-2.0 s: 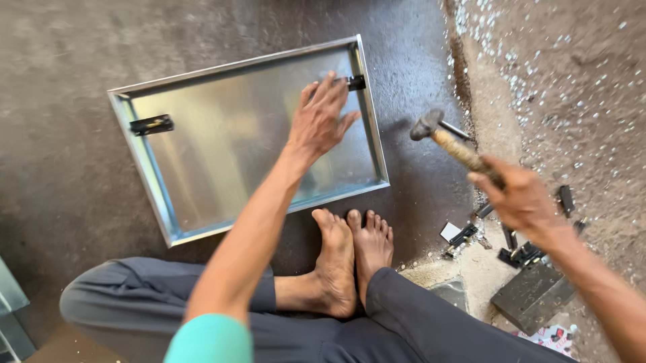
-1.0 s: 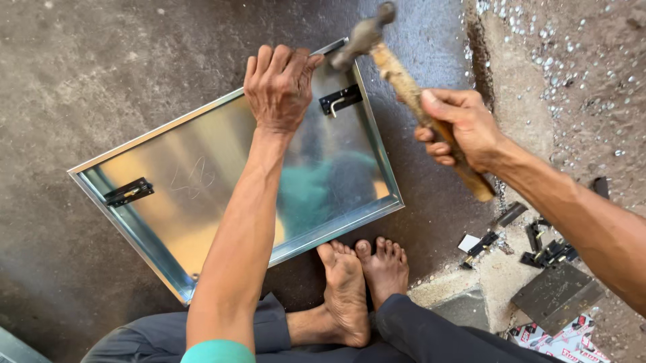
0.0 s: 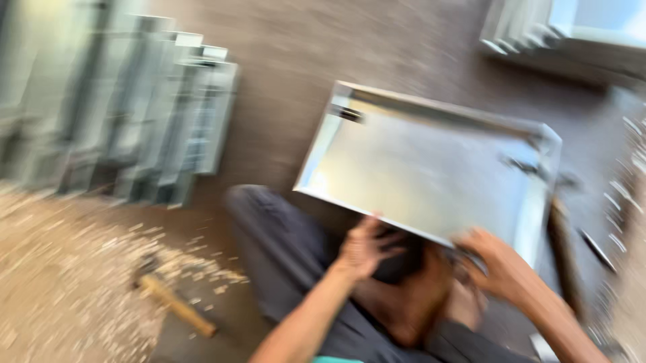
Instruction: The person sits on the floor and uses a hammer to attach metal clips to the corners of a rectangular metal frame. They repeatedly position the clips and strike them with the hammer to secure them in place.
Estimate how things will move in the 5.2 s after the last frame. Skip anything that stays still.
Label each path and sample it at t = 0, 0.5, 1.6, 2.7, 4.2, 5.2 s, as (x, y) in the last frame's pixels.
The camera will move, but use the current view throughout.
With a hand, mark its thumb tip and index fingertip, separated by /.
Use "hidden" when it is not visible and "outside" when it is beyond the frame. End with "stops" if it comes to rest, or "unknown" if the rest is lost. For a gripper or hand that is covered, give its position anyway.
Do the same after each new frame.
rectangular sheet-metal frame: (429, 171) outside hidden hidden hidden hidden
rectangular sheet-metal frame: (601, 18) (601, 18) (601, 18) (399, 110) (365, 129) (365, 129)
black metal latch clip: (548, 345) (548, 345) (548, 345) (548, 345) outside (466, 180)
left hand: (375, 220)/(384, 220) (90, 25)/outside unknown
right hand: (455, 262)/(451, 246) (426, 69)/(431, 55) (446, 137)/(458, 130) (485, 180)/(494, 156) outside (630, 273)/(634, 282)

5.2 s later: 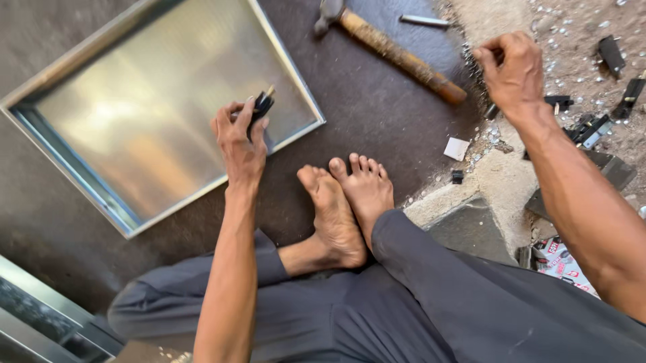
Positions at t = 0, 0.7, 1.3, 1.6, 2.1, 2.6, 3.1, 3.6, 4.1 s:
wooden-handled ball-peen hammer: (389, 50) (389, 50) (389, 50) (389, 50) (389, 50) (389, 50) (407, 49) (373, 90) (372, 87)
rectangular sheet-metal frame: (161, 106) (161, 106) (161, 106) (161, 106) (161, 106) (185, 105) (192, 95) stops
black metal latch clip: (259, 107) (286, 99) (287, 101) (287, 96) (291, 92) (302, 84) (296, 79) (300, 74) (304, 80)
left hand: (264, 123)/(250, 98) (289, 107)/(282, 85) (283, 104)/(284, 95) (284, 103)/(285, 95) (292, 103)/(285, 86) (300, 97)/(292, 81) (296, 82)/(283, 80) (295, 85)/(287, 75) (293, 87)/(286, 80)
right hand: (480, 53)/(488, 58) (367, 96)/(362, 92) (324, 112)/(320, 106) (325, 113)/(322, 105) (321, 71)/(317, 49) (313, 89)/(324, 89) (384, 72)/(405, 56) (364, 137)/(378, 148) (371, 131)/(386, 145)

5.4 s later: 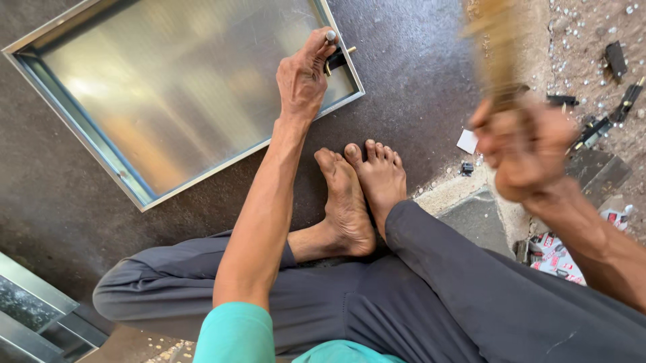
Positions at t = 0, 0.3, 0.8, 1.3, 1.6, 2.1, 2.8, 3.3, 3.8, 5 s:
wooden-handled ball-peen hammer: (497, 55) (397, 63) (475, 143) (485, 170) (487, 123) (597, 102) (425, 135) (476, 145) stops
rectangular sheet-metal frame: (187, 76) (187, 76) (187, 76) (187, 76) (187, 76) (187, 76) (187, 76) (187, 76) (187, 76) (146, 86)
black metal latch clip: (335, 61) (335, 61) (335, 61) (335, 61) (335, 61) (335, 61) (335, 61) (330, 71) (341, 39) (341, 39)
thin steel punch: (329, 40) (328, 51) (506, 98) stops
thick dark steel punch: (511, 98) (511, 98) (511, 98) (556, 76) outside (337, 59) (323, 57) (453, 74) stops
left hand: (330, 46)/(331, 30) (328, 45)/(333, 28) (356, 17)/(360, 14) (552, 76)/(548, 75) (368, 17)/outside (326, 63)/(333, 46) (330, 82)/(335, 67) (338, 92)/(319, 71) (336, 116)/(311, 78) (304, 26)/(293, 40)
right hand: (483, 122)/(472, 131) (434, 111)/(447, 131) (470, 183)/(470, 198) (484, 230)/(488, 204) (487, 172)/(488, 190) (438, 138)/(438, 155) (433, 173)/(436, 181) (476, 63)/(480, 49) (512, 33)/(516, 39) (311, 149)/(303, 141)

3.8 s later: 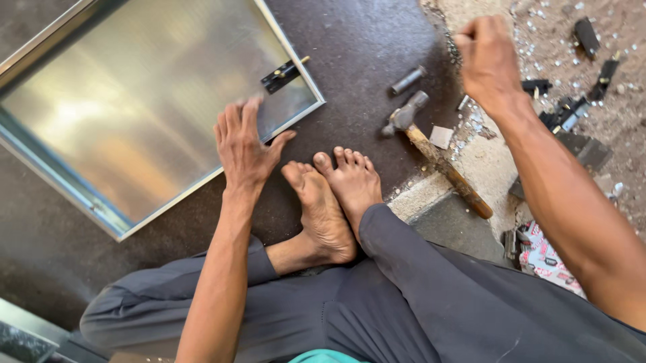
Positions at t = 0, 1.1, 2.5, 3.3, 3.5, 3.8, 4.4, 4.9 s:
wooden-handled ball-peen hammer: (436, 156) (436, 156) (428, 142) (340, 111) (357, 100) (353, 95) (330, 113) (354, 90)
rectangular sheet-metal frame: (151, 101) (89, 131) (179, 113) (176, 120) (173, 117) stops
left hand: (292, 138)/(260, 103) (232, 57)/(225, 72) (287, 113)/(272, 111) (290, 113)/(279, 115) (292, 115)/(281, 116) (295, 114)/(282, 118) (280, 48)/(264, 48) (280, 59)/(268, 48)
right hand: (460, 39)/(465, 44) (271, 173)/(263, 166) (459, 180)/(465, 176) (383, 151)/(391, 168) (393, 151)/(397, 171) (386, 153)/(394, 165) (373, 152)/(386, 166) (396, 149)/(401, 165)

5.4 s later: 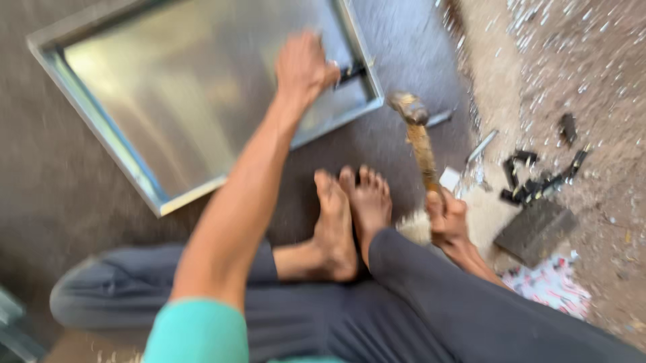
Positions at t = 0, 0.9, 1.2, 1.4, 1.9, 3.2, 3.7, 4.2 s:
wooden-handled ball-peen hammer: (422, 151) (426, 130) stops
rectangular sheet-metal frame: (207, 81) (234, 95) (120, 107) (196, 101) (196, 101) (196, 101) (196, 101) (181, 94)
black metal latch clip: hidden hidden hidden hidden (514, 170) (253, 109) (268, 58) (288, 51)
left hand: (331, 63)/(319, 52) (136, 54)/(123, 71) (286, 236)/(285, 226) (292, 162)/(270, 144) (288, 166)/(274, 153) (254, 119)/(248, 95) (265, 53)/(268, 31) (288, 53)/(281, 34)
right hand: (435, 184)/(435, 198) (344, 163)/(358, 131) (289, 159)/(278, 139) (390, 160)/(392, 143) (514, 175)/(519, 176) (472, 86)/(471, 84) (357, 52)/(352, 47) (328, 29)/(331, 32)

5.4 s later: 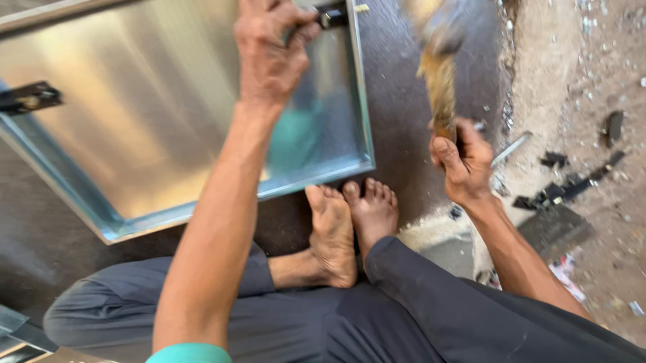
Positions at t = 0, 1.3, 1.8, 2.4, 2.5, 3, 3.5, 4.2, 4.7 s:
wooden-handled ball-peen hammer: (440, 86) (606, 71) (493, 54) (473, 72) (473, 72) (473, 72) (452, 79) (554, 37) (511, 28)
black metal latch clip: (328, 16) (281, 6) (281, 6) (315, 9) stops
thin steel punch: (511, 148) (511, 148) (319, 32) (281, 6) outside outside outside outside (370, 9)
left hand: (315, 33)/(311, 15) (488, 123)/(508, 114) (338, 75)/(341, 61) (294, 25)/(279, 10) (295, 21)/(282, 6) outside outside (310, 2)/outside (436, 95)/(423, 61)
right hand: (443, 138)/(443, 132) (586, 130)/(562, 145) (508, 107)/(523, 113) (331, 30)/(345, 15) (332, 31)/(347, 14) (473, 88)/(504, 67) (455, 128)/(455, 142) (461, 85)/(467, 108) (491, 77)/(480, 112)

